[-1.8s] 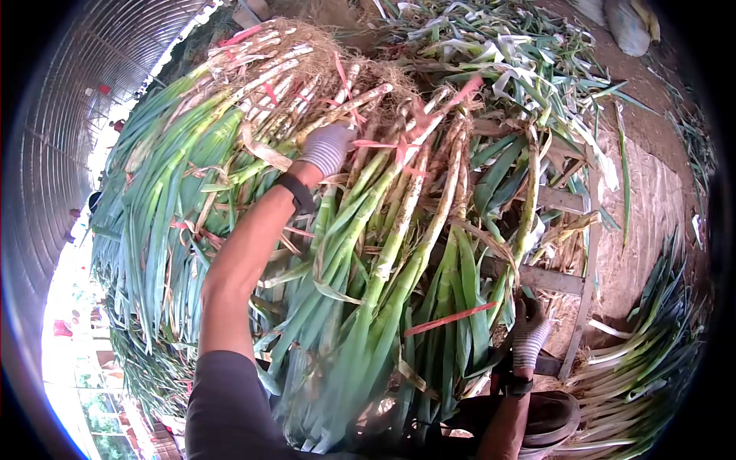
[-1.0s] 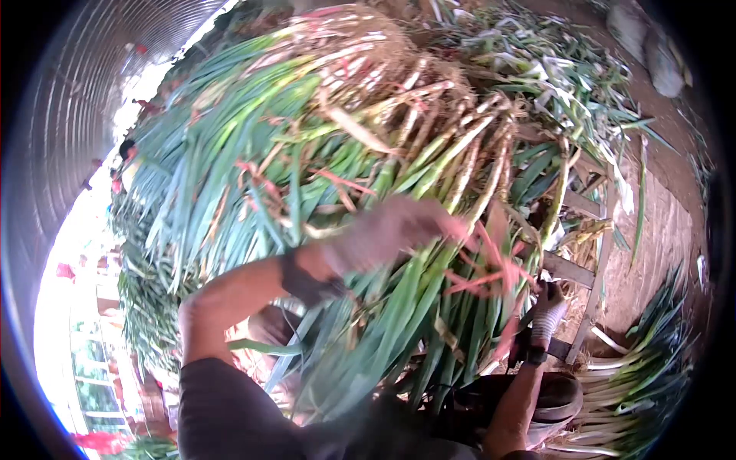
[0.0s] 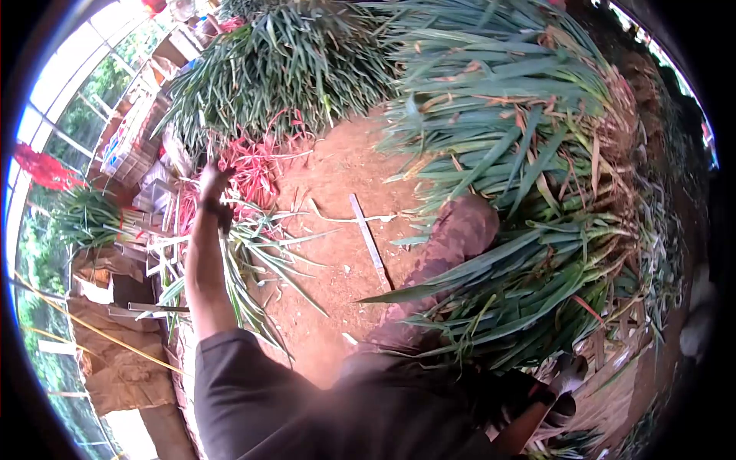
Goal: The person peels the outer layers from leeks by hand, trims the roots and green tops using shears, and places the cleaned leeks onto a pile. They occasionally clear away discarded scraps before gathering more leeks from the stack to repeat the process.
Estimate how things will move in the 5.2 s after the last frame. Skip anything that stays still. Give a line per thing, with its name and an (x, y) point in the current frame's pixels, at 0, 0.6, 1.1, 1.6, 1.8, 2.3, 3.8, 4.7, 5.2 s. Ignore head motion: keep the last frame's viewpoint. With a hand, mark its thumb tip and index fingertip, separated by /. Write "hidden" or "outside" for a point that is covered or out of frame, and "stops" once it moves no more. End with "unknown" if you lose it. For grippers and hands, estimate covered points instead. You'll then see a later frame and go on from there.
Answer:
air peeling gun with hose: (562, 368) hidden hidden (512, 400) (532, 419) (592, 451) (590, 372) (565, 373) (565, 366)
leek: (612, 313) (612, 313) (612, 313) (612, 313) (612, 313) (612, 313) (612, 313) (587, 323) (585, 321)
left hand: (235, 167)/(224, 157) (350, 264)/(345, 256) (497, 319)/(518, 307) (535, 314)/(545, 314) (538, 295)/(548, 297) (558, 383)/(561, 376) (586, 347)/(598, 334) (572, 344)/(575, 329) (575, 336)/(574, 325)
right hand: (582, 356)/(582, 355) (510, 349)/(517, 345) (497, 382)/(505, 374) (494, 403)/(505, 393) (495, 445)/(508, 437) (574, 449)/(583, 449) (572, 380)/(590, 377) (546, 388)/(562, 383) (550, 379)/(564, 373)

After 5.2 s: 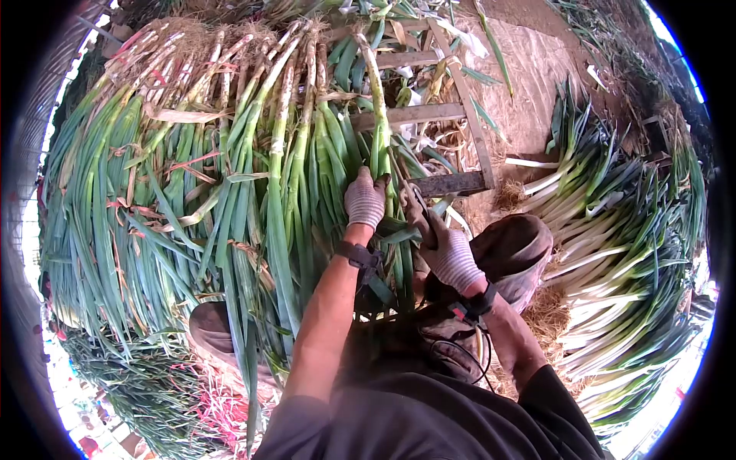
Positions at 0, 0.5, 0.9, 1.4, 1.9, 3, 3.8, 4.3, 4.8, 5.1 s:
air peeling gun with hose: (416, 213) (406, 161) (393, 111) (388, 88) (385, 165) (395, 213) (360, 121) (378, 152) (408, 174) (341, 218)
leek: (381, 138) (379, 133) (378, 130) (379, 128) (420, 122) stops
leek: hidden hidden hidden hidden (332, 119) (350, 147) (349, 151) (351, 149) (406, 161) (400, 148)
left hand: (386, 175)/(369, 174) (383, 172)/(370, 175) (383, 171)/(370, 176) (390, 174)/(373, 174) (336, 152)/(320, 138) (365, 186)/(347, 187) (365, 187)/(350, 180) (368, 188)/(352, 186) (394, 211)/(380, 200) (295, 180)/(295, 168)
right hand: (424, 245)/(429, 214) (414, 184)/(422, 166) (398, 131)/(405, 122) (387, 112)/(395, 100) (396, 200)/(396, 166) (410, 246)/(408, 215) (367, 143)/(373, 129) (375, 184)/(388, 172) (408, 210)/(408, 179) (351, 253)/(351, 221)

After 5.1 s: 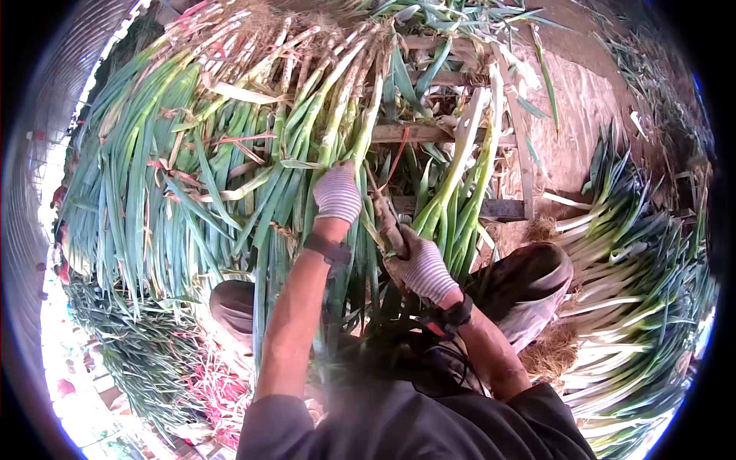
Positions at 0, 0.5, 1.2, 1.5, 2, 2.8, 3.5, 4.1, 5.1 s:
air peeling gun with hose: (389, 222) (385, 200) (386, 123) (387, 99) (414, 181) (423, 211) (421, 265) (412, 239) (416, 130)
leek: (362, 144) (359, 142) (362, 134) (366, 132) (373, 138) (420, 169) stops
leek: (329, 140) (329, 140) (329, 140) (329, 140) (329, 140) (349, 138) (388, 156) stops
left hand: (348, 177)/(350, 165) (354, 176)/(350, 166) (358, 179)/(349, 160) (367, 175)/(349, 160) (367, 175)/(357, 161) (361, 187)/(345, 177) (391, 204)/(388, 195) (385, 203)/(380, 198) (385, 202)/(387, 200)
right hand: (393, 258)/(397, 227) (388, 231)/(395, 211) (388, 144)/(399, 136) (388, 116)/(398, 111) (418, 213)/(424, 186) (421, 253)/(423, 223) (419, 300)/(428, 273) (411, 270)/(423, 245) (416, 149)/(427, 144)

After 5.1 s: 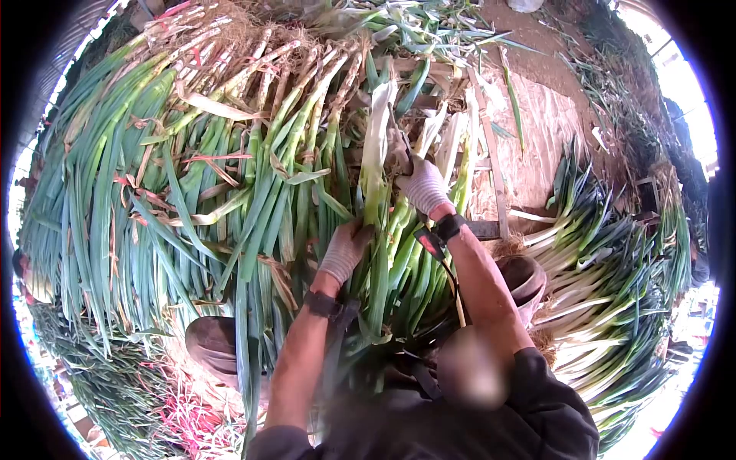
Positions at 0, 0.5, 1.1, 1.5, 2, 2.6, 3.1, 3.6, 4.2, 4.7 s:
air peeling gun with hose: (400, 155) (415, 163) (399, 227) (411, 235) (411, 250) (403, 279) (399, 276) (396, 259) (395, 249) (402, 217)
leek: (373, 182) (374, 183) (424, 215) stops
leek: (329, 140) (329, 140) (327, 156) (327, 153) (388, 198) (378, 193) stops
left hand: (371, 229)/(372, 225) (380, 232)/(374, 224) (331, 194)/(328, 191) (339, 195)/(331, 193) (384, 246)/(363, 231) (375, 244)/(357, 232) (374, 243)/(358, 232) (372, 241)/(358, 233) (372, 241)/(358, 235) (374, 242)/(359, 240)
right hand: (400, 174)/(410, 169) (415, 187)/(420, 176) (399, 261)/(399, 238) (415, 272)/(417, 254) (407, 290)/(415, 254) (401, 311)/(413, 285) (394, 308)/(410, 280) (387, 293)/(406, 271) (386, 282)/(405, 268) (391, 245)/(412, 235)

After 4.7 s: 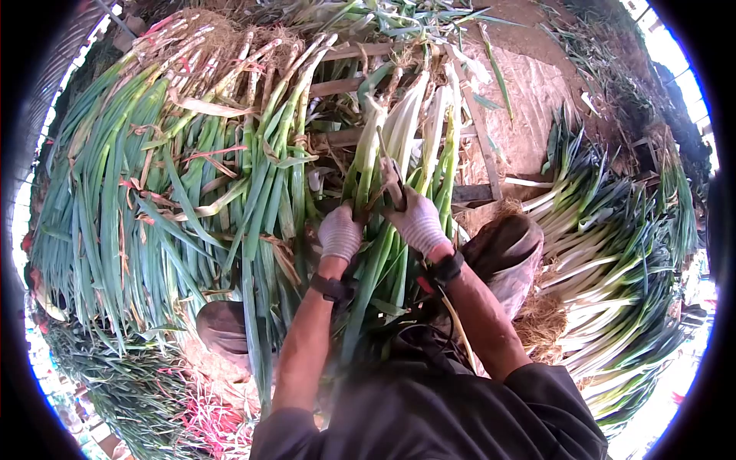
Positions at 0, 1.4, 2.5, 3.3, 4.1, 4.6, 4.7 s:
air peeling gun with hose: (391, 184) (432, 153) (375, 209) (371, 240) (350, 162) (344, 111) (345, 107)
leek: (366, 161) (389, 178) (378, 158) stops
leek: (300, 124) (300, 124) (288, 131) (321, 177) (317, 171) (322, 163) (326, 163)
left hand: (367, 212)/(353, 212) (378, 233)/(369, 211) (312, 193)/(303, 182) (351, 256)/(326, 227) (352, 256)/(328, 227) (353, 256)/(338, 227) (355, 262)/(342, 229)
right hand: (383, 211)/(403, 201) (421, 173)/(437, 173) (370, 246)/(378, 215) (378, 273)/(385, 243) (350, 189)/(364, 174) (335, 134)/(352, 127) (337, 131)/(354, 124)

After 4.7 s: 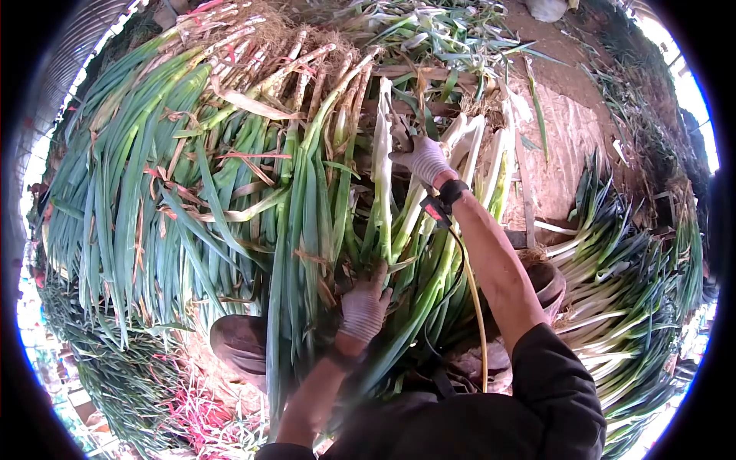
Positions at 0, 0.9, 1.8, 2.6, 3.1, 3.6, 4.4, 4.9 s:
air peeling gun with hose: (401, 133) (380, 231) (419, 273) (397, 236) (391, 202) (398, 152) (395, 197) (409, 241)
leek: (383, 195) (406, 191) stops
leek: (348, 155) (343, 159) (374, 172) (368, 174) (371, 174) (375, 171) (378, 178) (378, 178)
leek: (313, 135) (313, 135) (313, 135) (313, 135) (313, 135) (313, 135) (314, 131) (362, 164)
left hand: (389, 295)/(382, 261) (349, 216)/(344, 198) (365, 210)/(358, 198) (368, 216)/(356, 208) (369, 218)/(358, 210) (371, 219)/(365, 210) (316, 150)/(300, 135) (376, 220)/(353, 203)
right hand: (391, 157)/(407, 152) (382, 271)/(394, 251) (413, 308)/(425, 279) (390, 270)/(408, 254) (385, 231)/(405, 219) (387, 174)/(405, 167) (386, 223)/(397, 207) (399, 276)/(413, 246)

